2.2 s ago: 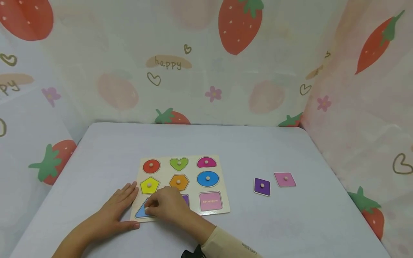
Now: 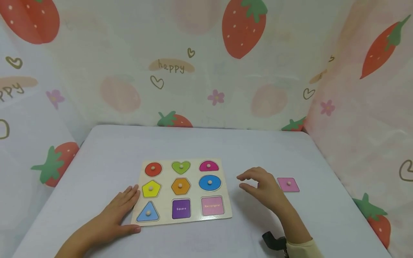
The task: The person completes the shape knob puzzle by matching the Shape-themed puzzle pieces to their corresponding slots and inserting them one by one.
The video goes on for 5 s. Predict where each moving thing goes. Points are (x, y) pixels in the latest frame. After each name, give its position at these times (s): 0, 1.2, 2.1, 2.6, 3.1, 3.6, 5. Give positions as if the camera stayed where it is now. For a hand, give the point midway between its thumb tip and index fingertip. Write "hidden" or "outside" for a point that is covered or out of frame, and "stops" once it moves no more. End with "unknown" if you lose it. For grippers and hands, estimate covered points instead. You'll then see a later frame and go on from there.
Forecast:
purple square puzzle piece: (265, 192) (265, 192) (265, 191) (265, 191) (264, 186) (263, 184) (222, 181)
right hand: (234, 178) (258, 179) (256, 184) (257, 186) (258, 181) (257, 179) (217, 177)

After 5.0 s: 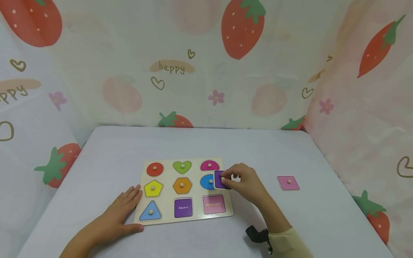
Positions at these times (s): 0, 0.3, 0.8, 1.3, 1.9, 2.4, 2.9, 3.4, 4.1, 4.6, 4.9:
purple square puzzle piece: (223, 180) (211, 186) (192, 195) (183, 201) (183, 204) stops
right hand: (218, 176) (207, 182) (190, 190) (180, 195) (180, 199) (179, 201) (180, 201) (179, 201) (202, 185) (241, 170) (254, 168)

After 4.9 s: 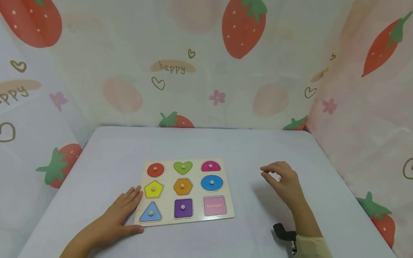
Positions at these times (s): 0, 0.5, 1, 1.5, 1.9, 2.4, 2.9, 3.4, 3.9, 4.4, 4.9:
pink rectangle puzzle piece: (290, 184) (290, 184) (290, 184) (290, 184) (290, 184) (289, 184) (284, 178) (256, 180) (232, 192) (223, 196) (217, 201)
right hand: (255, 169) (269, 169) (274, 172) (282, 175) (282, 179) (282, 179) (277, 173) (251, 175) (228, 186) (220, 190) (215, 194)

